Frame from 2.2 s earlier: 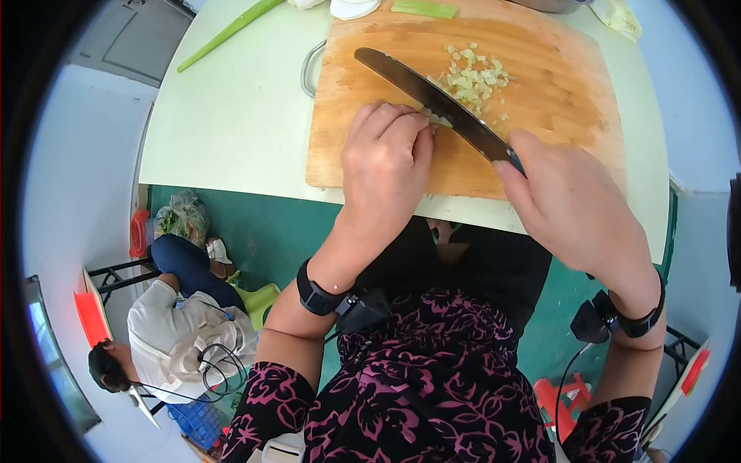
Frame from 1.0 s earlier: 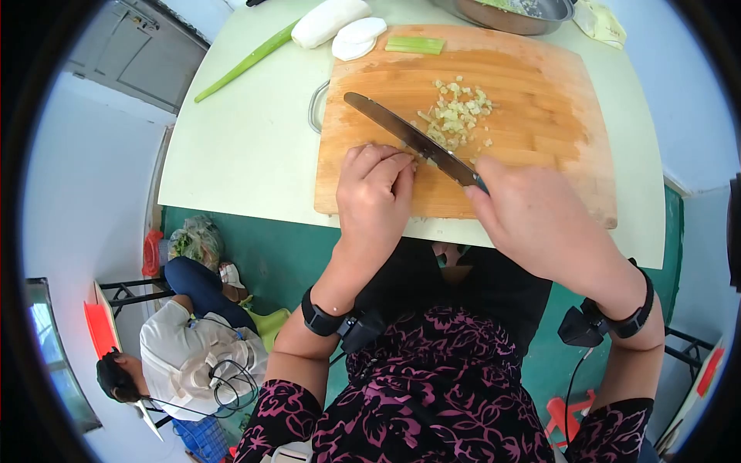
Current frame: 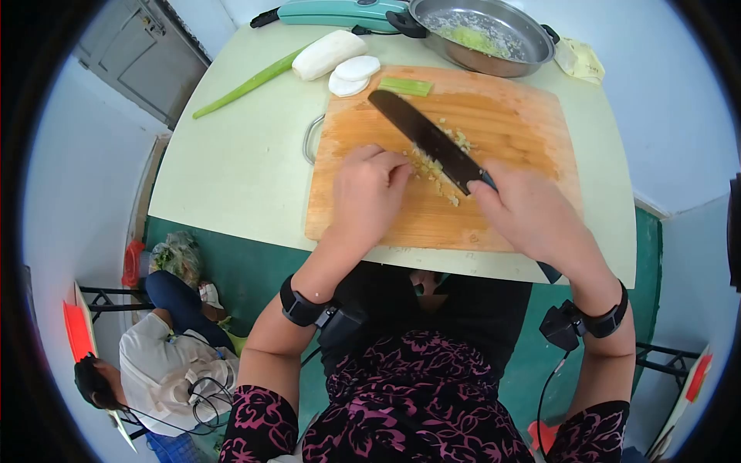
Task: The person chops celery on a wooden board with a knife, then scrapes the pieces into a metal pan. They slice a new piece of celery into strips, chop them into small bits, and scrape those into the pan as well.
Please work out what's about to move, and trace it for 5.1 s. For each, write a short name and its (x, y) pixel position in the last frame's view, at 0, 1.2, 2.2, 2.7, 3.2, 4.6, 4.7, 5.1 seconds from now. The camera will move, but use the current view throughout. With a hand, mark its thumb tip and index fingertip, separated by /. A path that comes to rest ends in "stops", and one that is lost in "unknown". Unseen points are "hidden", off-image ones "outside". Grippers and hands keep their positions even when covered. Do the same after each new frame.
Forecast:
black kitchen knife with teal handle: (452, 156) (476, 147) (458, 157) (448, 164) (475, 138) stops
left hand: (402, 167)/(401, 163) (389, 192)/(380, 188) (405, 182)/(405, 175) (379, 178)/(374, 183) (391, 188)/(387, 177) (385, 202)/(379, 193) (387, 200)/(381, 191) (378, 191)/(375, 189)
right hand: (477, 185)/(493, 194) (503, 175)/(513, 184) (486, 182)/(499, 177) (483, 188)/(500, 186) (508, 165)/(521, 170) (514, 156)/(531, 158) (511, 158)/(528, 156) (508, 162)/(524, 162)

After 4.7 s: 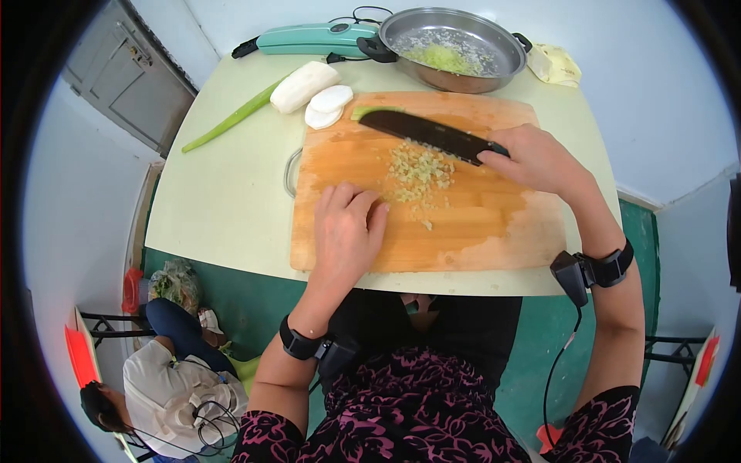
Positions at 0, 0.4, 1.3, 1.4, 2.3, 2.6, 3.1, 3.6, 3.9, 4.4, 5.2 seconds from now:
black kitchen knife with teal handle: (452, 139) (448, 142) (437, 164) (434, 170) (444, 150) (443, 155) (449, 149) (449, 147) (460, 120) (445, 139) (439, 156)
left hand: (379, 205)/(373, 198) (371, 198)/(368, 197) (406, 218)/(396, 208) (411, 228)/(404, 215) (411, 227)/(404, 220) (410, 228)/(404, 220) (408, 228)/(404, 222) (406, 224)/(401, 221) (404, 228)/(399, 224) (406, 230)/(401, 226) (407, 223)/(402, 219)
right hand: (486, 157)/(501, 155) (483, 161)/(498, 160) (473, 181)/(489, 179) (466, 184)/(480, 179) (474, 166)/(491, 163) (475, 171)/(489, 168) (480, 166)/(496, 164) (482, 163)/(497, 162) (497, 141)/(509, 141) (479, 156)/(489, 151) (471, 171)/(485, 166)

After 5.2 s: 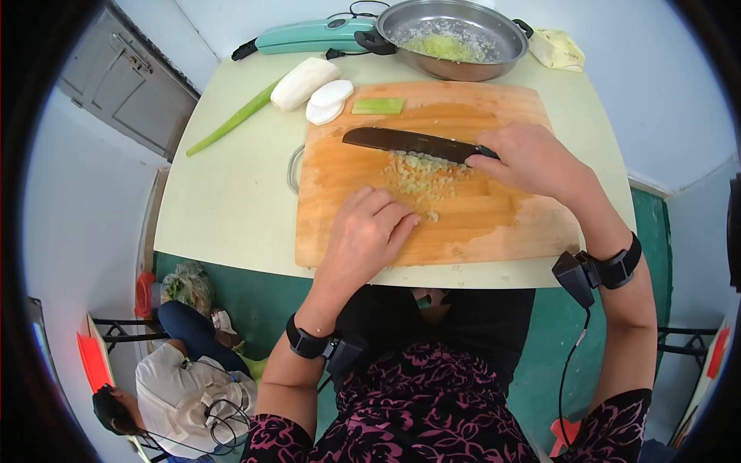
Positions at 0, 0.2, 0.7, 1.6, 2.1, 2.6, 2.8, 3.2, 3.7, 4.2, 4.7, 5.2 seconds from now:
black kitchen knife with teal handle: (440, 147) (440, 150) (436, 157) (444, 160) (443, 173) (448, 156) (448, 142) (442, 135) (439, 143) (441, 131) (454, 126) (440, 136)
left hand: (410, 217)/(404, 213) (412, 213)/(406, 209) (417, 227)/(403, 229) (379, 189)/(376, 191) (357, 186)/(366, 183) (352, 187)/(355, 180) (357, 181)/(363, 176) (367, 185)/(371, 175) (368, 182)/(374, 174) (370, 179)/(376, 172) (374, 183)/(379, 175) (369, 183)/(373, 177)
right hand: (474, 161)/(489, 155) (473, 164)/(488, 158) (474, 172)/(490, 162) (476, 175)/(494, 166) (479, 186)/(491, 172) (481, 176)/(500, 171) (480, 156)/(499, 155) (469, 160)/(493, 159) (469, 169)/(487, 168) (473, 159)/(493, 157) (483, 155)/(497, 154) (473, 159)/(489, 157)

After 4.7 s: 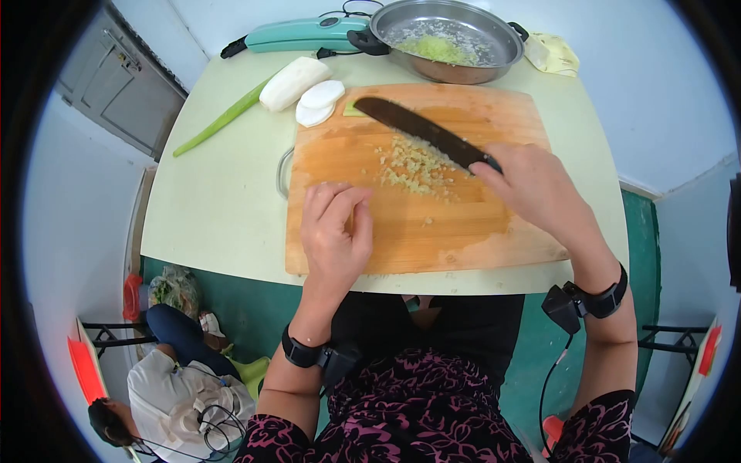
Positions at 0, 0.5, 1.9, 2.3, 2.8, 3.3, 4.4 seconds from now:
black kitchen knife with teal handle: (445, 140) (429, 151) (476, 132) (471, 137) (503, 129) (482, 140) (537, 172)
left hand: (357, 203)/(363, 195) (352, 203)/(357, 197) (358, 200)/(362, 194) (358, 202)/(362, 193) (386, 189)/(385, 175) (373, 204)/(364, 197) (370, 209)/(375, 199)
right hand: (476, 174)/(490, 171) (464, 177)/(481, 175) (497, 161)/(510, 162) (497, 165)/(511, 166) (529, 161)/(531, 161) (498, 177)/(507, 172) (550, 204)/(553, 203)

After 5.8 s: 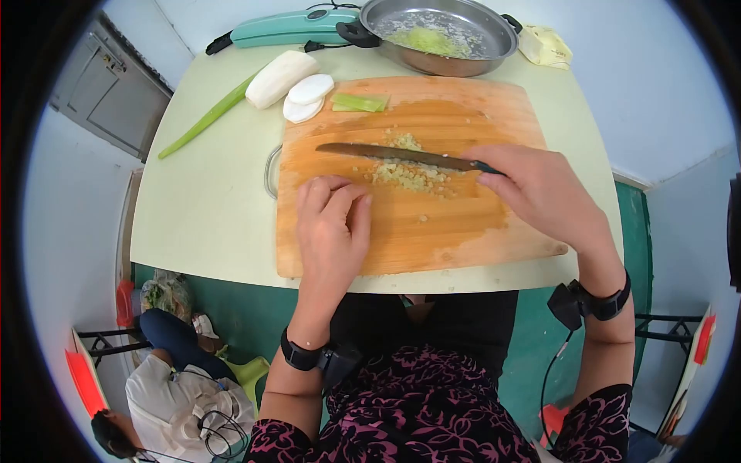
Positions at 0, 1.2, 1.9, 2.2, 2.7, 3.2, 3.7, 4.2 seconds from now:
black kitchen knife with teal handle: (438, 160) (431, 144) (466, 143) (476, 140) (480, 141) (491, 151) stops
left hand: (358, 197)/(358, 191) (379, 204)/(377, 202) (463, 254)/(456, 169) (463, 248)/(451, 163) unknown
right hand: (485, 176)/(478, 153) (467, 155)/(471, 135) (494, 157)/(479, 161) (509, 153)/(492, 159) (516, 154)/(499, 159) (539, 162)/(508, 158) stops

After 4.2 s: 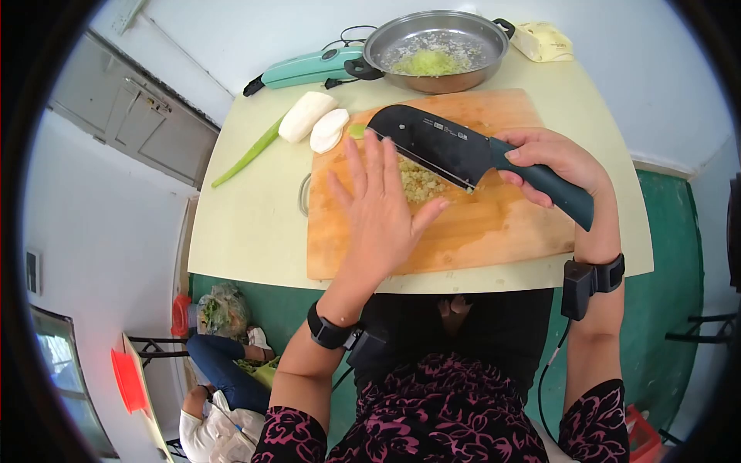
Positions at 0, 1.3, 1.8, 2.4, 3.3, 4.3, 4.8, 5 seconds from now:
black kitchen knife with teal handle: (468, 153) (467, 134) (437, 177) (459, 213) (474, 212) (566, 186) (520, 178) (480, 182)
left hand: (447, 205)/(384, 143) (433, 217)/(407, 171) (338, 166)/(335, 156) (426, 234)/(432, 177) (407, 232)/(407, 169) (372, 188)/(361, 151) (418, 217)/(375, 159) (435, 226)/(383, 157)
right hand: (512, 154)/(485, 155) (493, 142)/(477, 150) (483, 202)/(486, 191) (509, 239)/(511, 233) (531, 242)/(536, 233) (593, 242)/(591, 226) (541, 210)/(535, 216) (503, 210)/(499, 213)

